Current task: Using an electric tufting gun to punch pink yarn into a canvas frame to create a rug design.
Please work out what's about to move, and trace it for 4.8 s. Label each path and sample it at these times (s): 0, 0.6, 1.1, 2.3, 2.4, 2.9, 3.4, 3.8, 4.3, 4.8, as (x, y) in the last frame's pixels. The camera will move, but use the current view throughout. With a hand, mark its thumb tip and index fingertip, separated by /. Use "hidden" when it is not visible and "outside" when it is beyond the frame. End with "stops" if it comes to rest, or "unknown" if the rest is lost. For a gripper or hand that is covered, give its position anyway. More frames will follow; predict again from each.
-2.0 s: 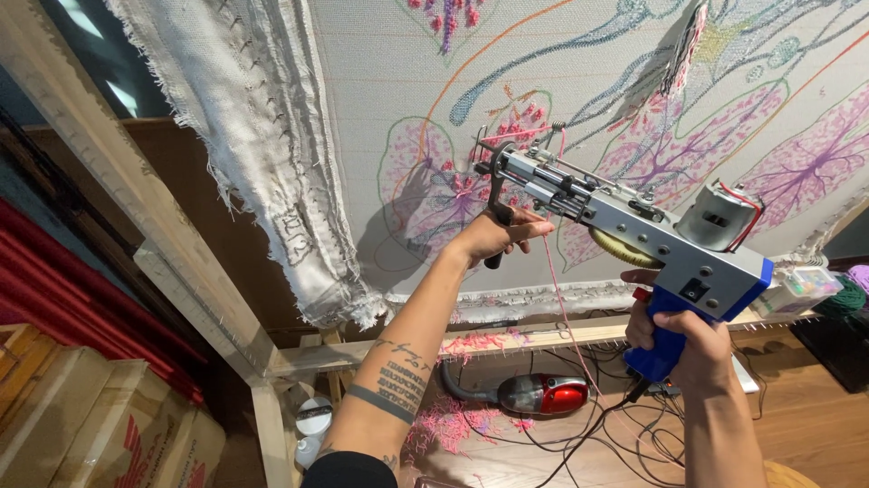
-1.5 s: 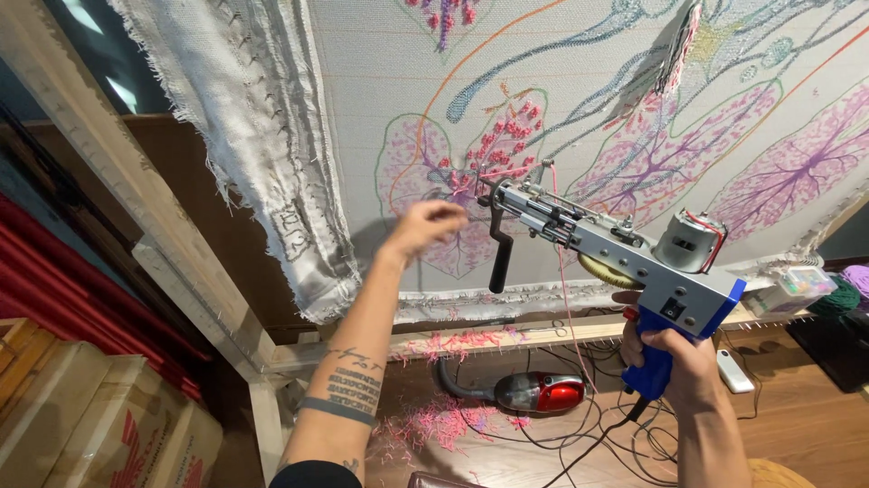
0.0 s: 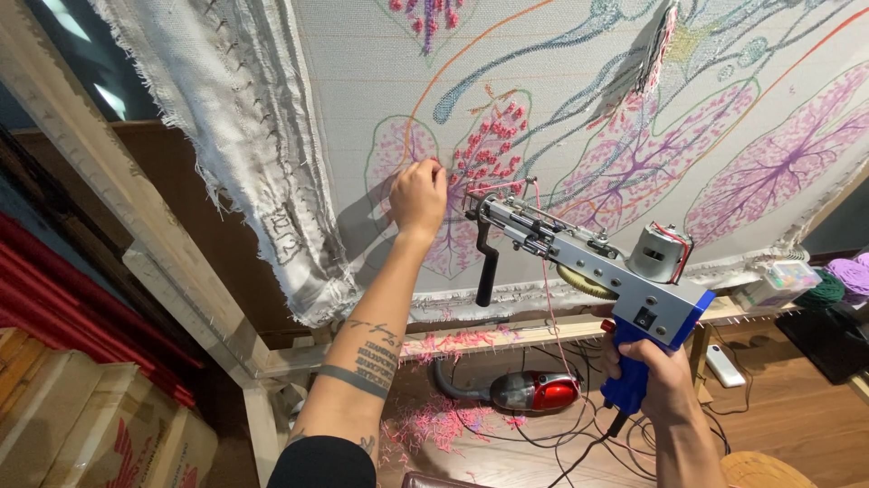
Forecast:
blue and silver tufting gun: (604, 271) (584, 261) (593, 262) (586, 248) (586, 247) (598, 239) (601, 238) (590, 231) (574, 224) (523, 218)
pink yarn strand: (549, 298) (536, 294) (548, 295) (540, 288) (538, 287) (534, 293) (532, 293) (532, 293) (525, 287) (522, 273)
left hand: (440, 171)/(441, 178) (419, 171)/(422, 176) (431, 179)/(431, 175) (527, 244)/(524, 237) (527, 241)/(528, 244) (528, 241)/(534, 243) (533, 252)/(535, 256) (527, 243)/(532, 242) (520, 237)/(517, 233) (491, 216)/(482, 213)
right hand: (627, 352)/(607, 315) (608, 337)/(581, 302) (620, 338)/(596, 310) (612, 322)/(598, 290) (615, 322)/(601, 286) (641, 315)/(607, 279) (642, 314)/(607, 279) (630, 313)/(597, 277) (601, 305)/(581, 271) (534, 293)/(535, 299)

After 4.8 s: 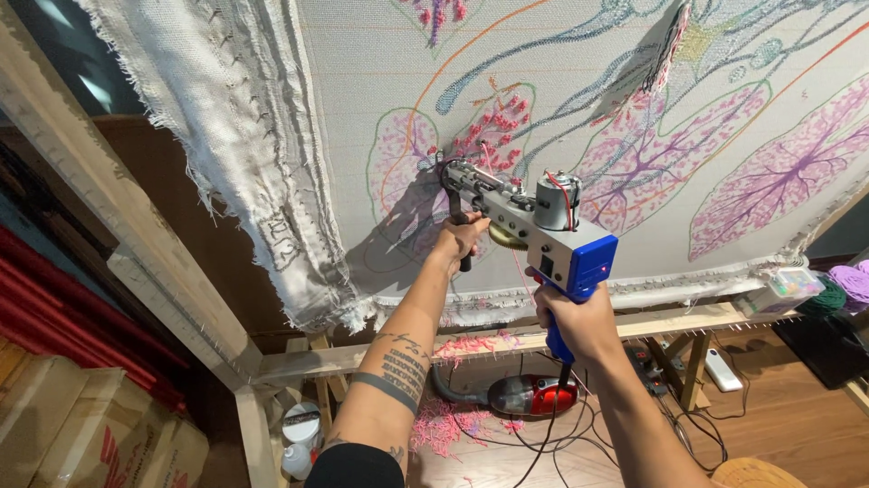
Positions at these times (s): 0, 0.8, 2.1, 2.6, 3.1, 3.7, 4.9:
blue and silver tufting gun: (524, 224) (556, 219) (579, 192) (383, 209) (432, 275) (357, 321) (481, 251)
pink yarn strand: (521, 279) (516, 277) (500, 344) (523, 315) (590, 190) (353, 75) (379, 397)
left hand: (491, 220)/(481, 217) (513, 225)/(505, 210) (474, 217)/(490, 218) (300, 241)/(320, 238) (342, 298)/(362, 291) (263, 324)/(272, 377) (393, 294)/(395, 300)
right hand: (537, 301)/(538, 307) (578, 293)/(581, 279) (487, 336)/(471, 303) (645, 366)/(663, 377) (650, 99)/(632, 112) outside (520, 288)/(518, 300)

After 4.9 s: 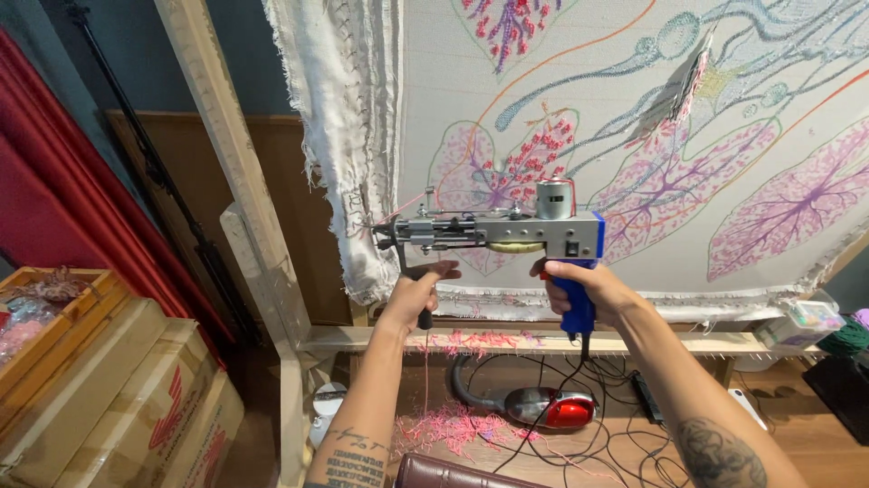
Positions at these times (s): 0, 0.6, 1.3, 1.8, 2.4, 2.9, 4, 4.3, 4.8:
blue and silver tufting gun: (521, 232) (554, 238) (598, 230) (623, 233) (615, 235) (592, 225) (581, 215) (622, 226) (642, 222)
pink yarn strand: (426, 346) (449, 335) (485, 309) (511, 298) (520, 295) (520, 282) (520, 271) (531, 287) (537, 287)
left hand: (446, 262)/(446, 268) (462, 293)/(462, 292) (508, 243)/(512, 243) (534, 246)/(530, 250) (536, 247)/(528, 245) (520, 237)/(521, 245) (523, 224)/(529, 216) (555, 241)/(554, 230) (561, 226)/(560, 229)
right hand: (551, 262)/(548, 275) (581, 274)/(562, 275) (621, 265)/(594, 270) (638, 267)/(635, 278) (624, 264)/(631, 277) (595, 253)/(605, 270) (582, 242)/(593, 259) (629, 253)/(636, 267) (649, 253)/(648, 265)

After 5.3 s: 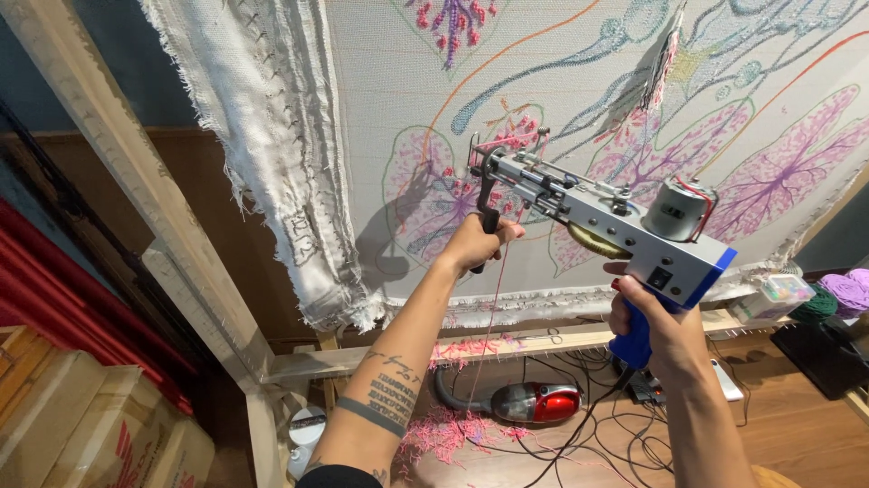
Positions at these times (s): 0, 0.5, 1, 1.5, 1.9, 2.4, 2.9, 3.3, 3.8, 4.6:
blue and silver tufting gun: (615, 228) (631, 233) (610, 244) (595, 245) (594, 246) (588, 242) (578, 236) (545, 224) (525, 217) (593, 230)
pink yarn strand: (497, 296) (523, 288) (514, 284) (500, 289) (500, 302) (499, 303) (496, 302) (481, 291) (481, 282) (493, 295)
left hand: (521, 232)/(521, 229) (463, 192)/(459, 182) (451, 169)/(453, 169) (496, 237)/(479, 231) (523, 249)/(523, 257) (523, 260)/(520, 261) (520, 256)/(517, 253) (508, 235)/(502, 233) (501, 225)/(492, 220) (516, 234)/(524, 238)
right hand: (622, 275)/(627, 284) (637, 284)/(626, 276) (618, 283)/(622, 295) (606, 289)/(610, 300) (607, 285)/(611, 295) (599, 283)/(604, 292) (590, 278)/(594, 288) (550, 262)/(558, 278) (525, 257)/(535, 278) (609, 278)/(609, 277)

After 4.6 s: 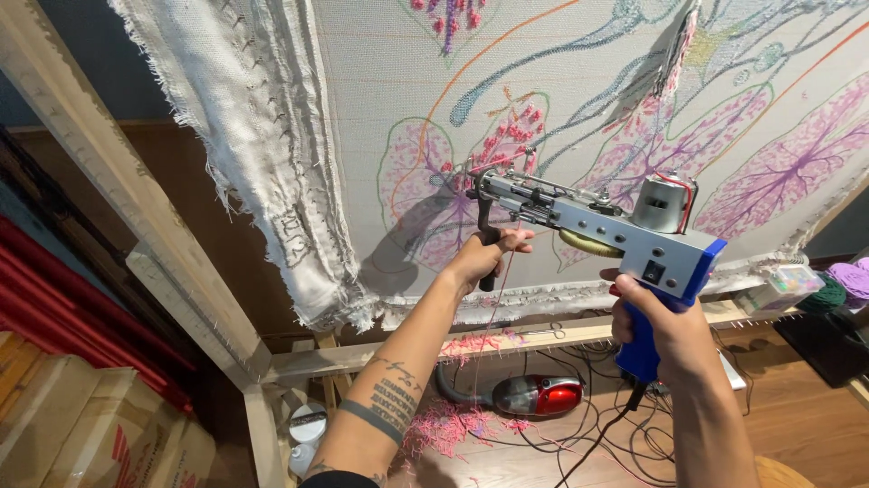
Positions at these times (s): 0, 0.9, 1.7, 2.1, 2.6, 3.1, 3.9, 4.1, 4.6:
blue and silver tufting gun: (604, 230) (606, 242) (586, 231) (541, 219) (532, 215) (600, 226) (507, 270) (474, 304) (460, 344)
pink yarn strand: (498, 298) (504, 308) (500, 300) (485, 290) (480, 283) (496, 296) (396, 235) (383, 257) (368, 304)
left hand: (522, 234)/(531, 237) (520, 261)/(529, 262) (523, 251)/(516, 255) (508, 227)/(500, 224) (497, 218)/(492, 213) (528, 235)/(524, 230) (425, 285)/(431, 288) (409, 309)/(406, 317) (407, 354)/(406, 367)
right hand: (623, 283)/(623, 282) (627, 297)/(625, 295) (597, 274)/(603, 281) (546, 265)/(559, 284) (536, 260)/(546, 281) (614, 279)/(610, 279) (613, 211)/(550, 224) (500, 203)/(500, 201) (457, 186)/(463, 188)

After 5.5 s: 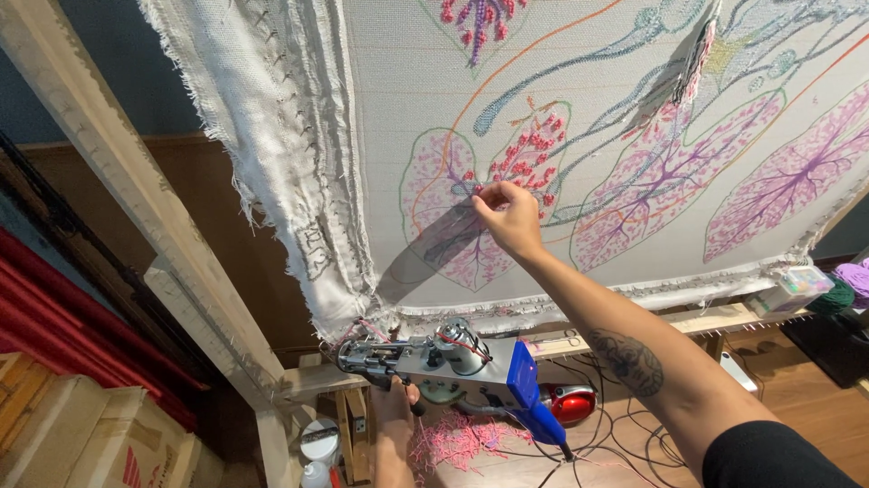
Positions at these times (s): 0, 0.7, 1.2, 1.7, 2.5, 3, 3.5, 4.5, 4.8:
blue and silver tufting gun: (445, 371) (443, 376) (438, 379) (442, 377) (449, 361) (449, 332) (438, 314) (437, 317) (483, 334)
pink yarn strand: (356, 327) (353, 329) (351, 329) (353, 326) (357, 326) (344, 329) (332, 335) (330, 335) (362, 323)
left hand: (399, 378)/(398, 374) (397, 385)/(396, 372) (398, 396)/(398, 390) (396, 387)/(394, 375) (403, 372)/(402, 381) (394, 371)/(402, 376) (386, 362)/(397, 360) (388, 363)/(403, 362) (418, 366)/(419, 372)
right hand: (478, 203)/(480, 202) (480, 207)/(479, 184) (484, 220)/(483, 187) (486, 216)/(494, 220) (505, 286)/(498, 295) (487, 196)/(488, 204) (495, 210)/(495, 215) (513, 311)/(500, 329) (526, 372)/(521, 349)

